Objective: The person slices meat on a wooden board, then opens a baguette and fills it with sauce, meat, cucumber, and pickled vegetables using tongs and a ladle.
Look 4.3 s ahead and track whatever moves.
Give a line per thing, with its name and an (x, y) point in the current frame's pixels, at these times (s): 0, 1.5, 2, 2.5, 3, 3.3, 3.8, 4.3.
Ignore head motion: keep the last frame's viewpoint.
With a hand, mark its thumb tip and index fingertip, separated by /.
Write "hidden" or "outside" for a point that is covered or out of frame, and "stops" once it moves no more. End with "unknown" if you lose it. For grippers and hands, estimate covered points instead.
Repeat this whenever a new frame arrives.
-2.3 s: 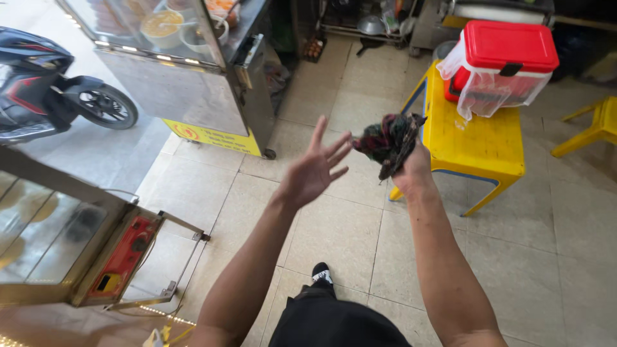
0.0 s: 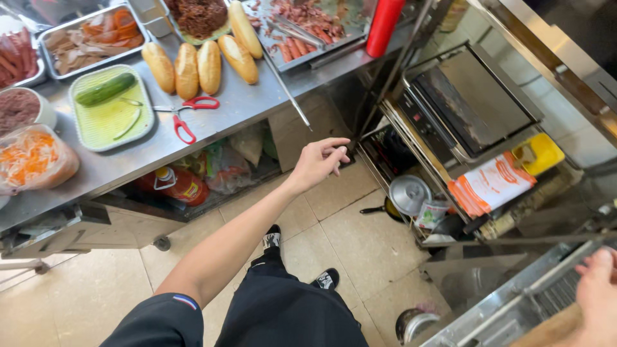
split baguette with chili sauce: hidden hidden (128, 49) (114, 88) (115, 72) (114, 66) (74, 104) (56, 116)
metal tongs: (295, 32) (295, 32) (295, 32) (295, 32) (295, 32) (295, 26) (216, 32) (131, 77)
right hand: (586, 231)/(582, 228) outside (143, 53)/(142, 24) (126, 83)/(133, 55) (183, 58)/(193, 38) (293, 27)/(303, 10) (216, 32)/(219, 22) (127, 70)/(122, 61)

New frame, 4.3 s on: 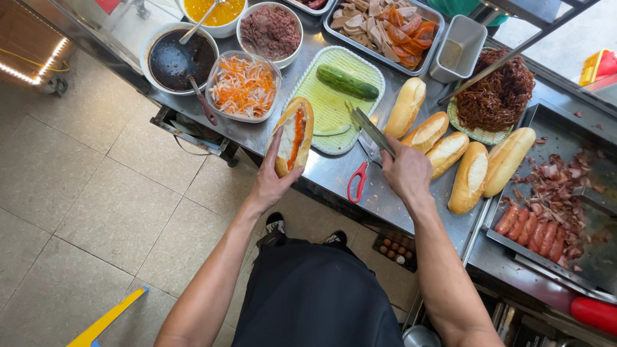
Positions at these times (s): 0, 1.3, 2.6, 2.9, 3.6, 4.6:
split baguette with chili sauce: (293, 137) (196, 158) hidden hidden hidden hidden
split baguette roll: (424, 133) (424, 133) (424, 133) (424, 133) (433, 150) (285, 158)
metal tongs: (374, 133) (281, 123) (442, 187) (518, 227) (524, 227) (524, 227)
left hand: (303, 169)/(279, 128) (224, 190)/(177, 156) (458, 23)/outside unknown
right hand: (382, 153)/(387, 136) (292, 147)/(300, 128) (438, 216)/(443, 206) (500, 248)/(510, 245) (516, 215)/(536, 206) (291, 171)/(315, 114)

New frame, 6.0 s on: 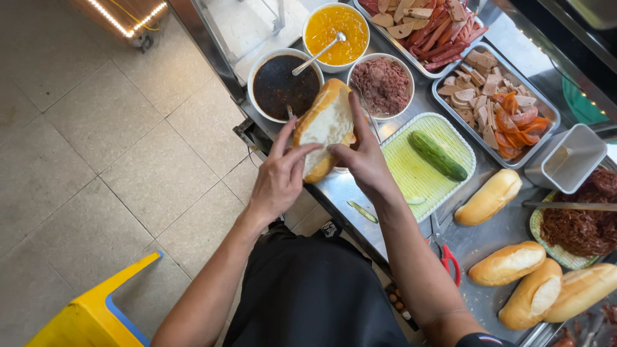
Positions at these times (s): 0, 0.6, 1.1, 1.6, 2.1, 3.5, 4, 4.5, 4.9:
split baguette roll: (324, 130) (304, 124) (404, 237) outside outside (503, 320) (511, 325) (519, 335) outside
left hand: (310, 159)/(318, 134) (283, 156)/(293, 114) (371, 243)/(402, 230) outside outside outside/(531, 329) outside/(536, 334) outside/(544, 341) outside
right hand: (332, 149)/(351, 91) (300, 143)/(334, 97) (393, 264)/(456, 248) outside outside outside outside outside outside

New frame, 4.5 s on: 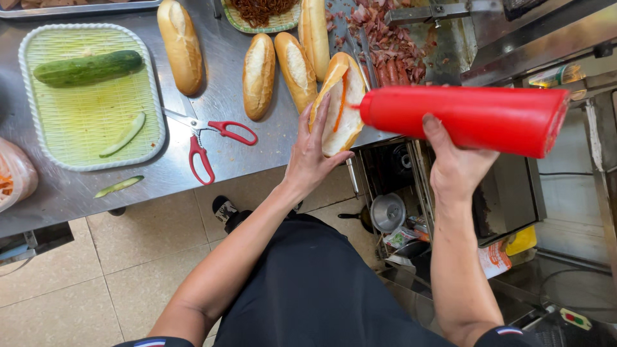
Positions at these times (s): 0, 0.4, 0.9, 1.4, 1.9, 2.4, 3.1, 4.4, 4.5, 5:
split baguette roll: (338, 104) (359, 105) (360, 82) (286, 126) (118, 202) (54, 192) (55, 146) (356, 47) (365, 47) (391, 44)
metal tongs: (362, 56) (362, 56) (362, 56) (373, 73) (240, 115) (131, 123) (147, 109) (461, 51) (443, 44) (444, 46)
red squeeze bottle: (461, 118) (463, 103) (465, 101) (492, 107) stops
pale curved cucumber slice: (124, 136) (124, 136) (124, 136) (124, 136) (124, 136) (121, 125) (116, 110) (352, 49) (360, 49) (386, 43)
left hand: (351, 157)/(325, 94) (363, 159)/(344, 93) (370, 134)/(338, 70) (314, 165)/(265, 123) (175, 216)/(93, 206) (121, 211)/(13, 200) (127, 169)/(16, 155) (363, 92)/(343, 34) (372, 92)/(353, 36) (396, 87)/(379, 31)
right hand: (426, 116)/(465, 100) (477, 101)/(483, 92) (500, 105)/(459, 96) (373, 97)/(388, 86) (272, 125)/(268, 102) (150, 130)/(149, 114) (170, 117)/(164, 100) (454, 67)/(462, 63) (443, 66)/(450, 58) (442, 69)/(447, 57)

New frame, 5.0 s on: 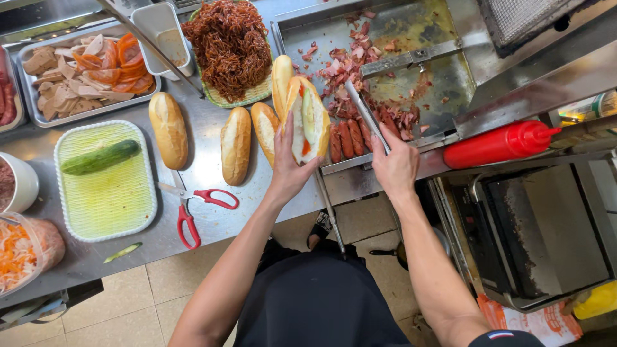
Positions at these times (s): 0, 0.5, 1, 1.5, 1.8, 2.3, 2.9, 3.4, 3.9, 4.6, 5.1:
split baguette roll: (307, 120) (300, 109) (284, 108) (301, 111) (306, 107) (296, 99) (297, 113) (293, 109) (286, 107) (293, 112) (285, 116)
metal tongs: (366, 116) (323, 128) (380, 115) (359, 122) (370, 126) (339, 143) (387, 127) (348, 137) (374, 112) (365, 105) (321, 106)
portion of grilled meat pieces: (345, 75) (298, 91) (281, 93) (297, 95) (302, 92) (294, 87) (294, 102) (291, 102) (285, 107) (291, 111) (287, 123)
left hand: (321, 160)/(289, 111) (321, 150)/(277, 95) (308, 150)/(261, 97) (318, 150)/(279, 96) (324, 147)/(284, 93) (321, 143)/(276, 88) (314, 156)/(274, 99) (316, 157)/(270, 96) (311, 154)/(259, 97) (315, 151)/(269, 104) (317, 159)/(255, 116)
right hand: (373, 135)/(381, 121) (332, 159)/(345, 133) (375, 131)/(391, 119) (363, 143)/(374, 127) (372, 148)/(383, 133) (345, 178)/(359, 153) (390, 146)/(399, 129) (357, 166)/(367, 138) (379, 140)/(394, 116) (376, 120)/(376, 102) (343, 125)/(341, 97)

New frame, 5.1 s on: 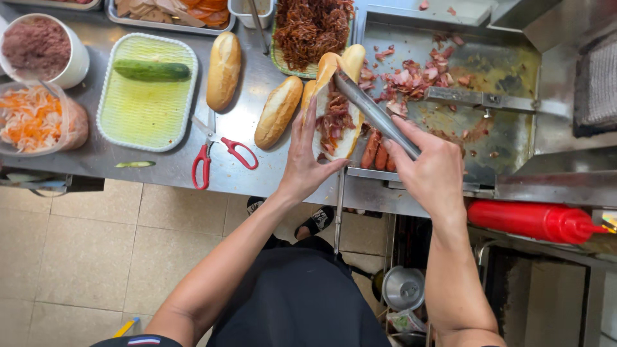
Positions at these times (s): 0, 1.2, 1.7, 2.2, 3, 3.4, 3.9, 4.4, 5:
split baguette roll: (336, 108) outside outside outside (17, 53) (18, 63) outside outside outside
metal tongs: (376, 114) outside hidden hidden (60, 70) (63, 93) (12, 83) outside (5, 126)
portion of grilled meat pieces: (335, 116) outside outside outside (25, 69) (24, 81) outside outside outside
clump of pale shredded meat: hidden hidden hidden hidden outside (2, 44) outside outside outside
left hand: (347, 162)/(309, 96) (3, 131)/outside outside (14, 57)/outside (81, 105)/outside (81, 113)/outside (25, 150)/outside outside outside
right hand: (389, 142)/(400, 114) outside outside outside (70, 102)/(87, 71) (75, 119)/(86, 91) (35, 110)/(40, 80) (15, 138)/(13, 121) (20, 134)/(21, 116)

